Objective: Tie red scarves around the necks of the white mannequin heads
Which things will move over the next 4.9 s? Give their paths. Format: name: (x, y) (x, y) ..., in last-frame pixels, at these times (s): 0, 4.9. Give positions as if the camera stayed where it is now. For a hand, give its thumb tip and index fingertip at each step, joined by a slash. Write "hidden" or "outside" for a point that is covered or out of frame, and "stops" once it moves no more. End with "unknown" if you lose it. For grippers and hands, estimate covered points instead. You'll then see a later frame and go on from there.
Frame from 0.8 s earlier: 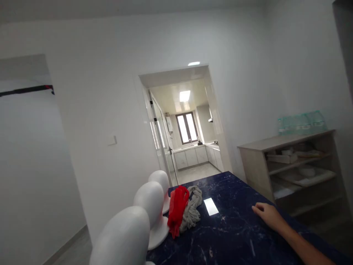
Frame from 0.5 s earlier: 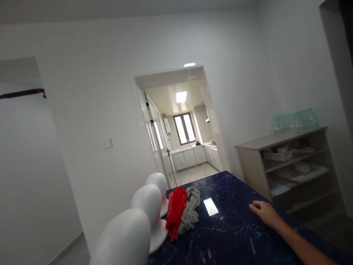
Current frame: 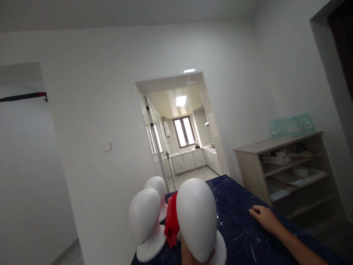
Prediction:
bright red scarf: (172, 219) (195, 194)
left hand: (208, 241)/(196, 225) (143, 187)/(147, 177)
right hand: (249, 209)/(256, 218) (213, 198)/(209, 216)

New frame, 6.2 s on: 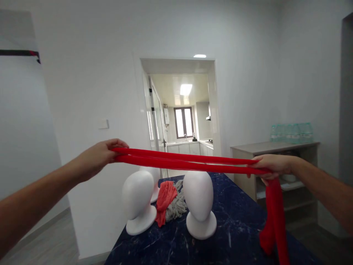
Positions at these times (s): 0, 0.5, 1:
bright red scarf: (201, 163) (207, 169) (225, 153)
left hand: (126, 154)/(129, 150) (144, 172)/(144, 171) (160, 166)/(162, 166)
right hand: (248, 167)/(249, 177) (248, 164)/(254, 169) (246, 156)/(242, 151)

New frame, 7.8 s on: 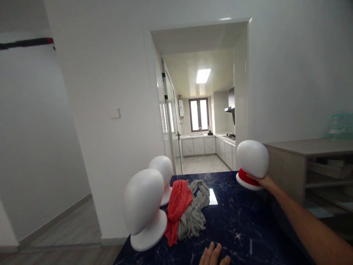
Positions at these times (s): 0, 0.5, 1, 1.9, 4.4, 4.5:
white mannequin head: (145, 208) (145, 208) (145, 208) (145, 208) (224, 233) (224, 233)

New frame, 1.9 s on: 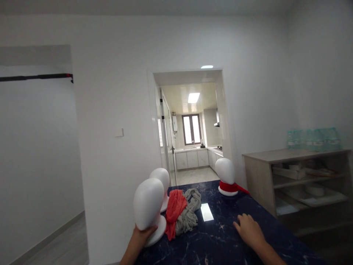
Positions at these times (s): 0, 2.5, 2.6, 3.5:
white mannequin head: (149, 210) (210, 220) stops
coral red scarf: (175, 210) (175, 210) (175, 210) (172, 197)

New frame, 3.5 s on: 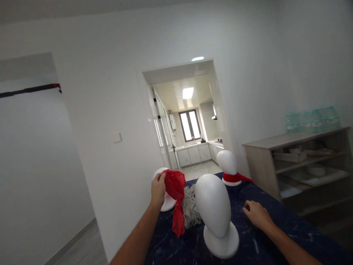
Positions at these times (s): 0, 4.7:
coral red scarf: (176, 195) (227, 249)
left hand: (166, 174)/(168, 175) (240, 249)/(236, 243)
right hand: (245, 208)/(246, 211) (228, 243)/(228, 232)

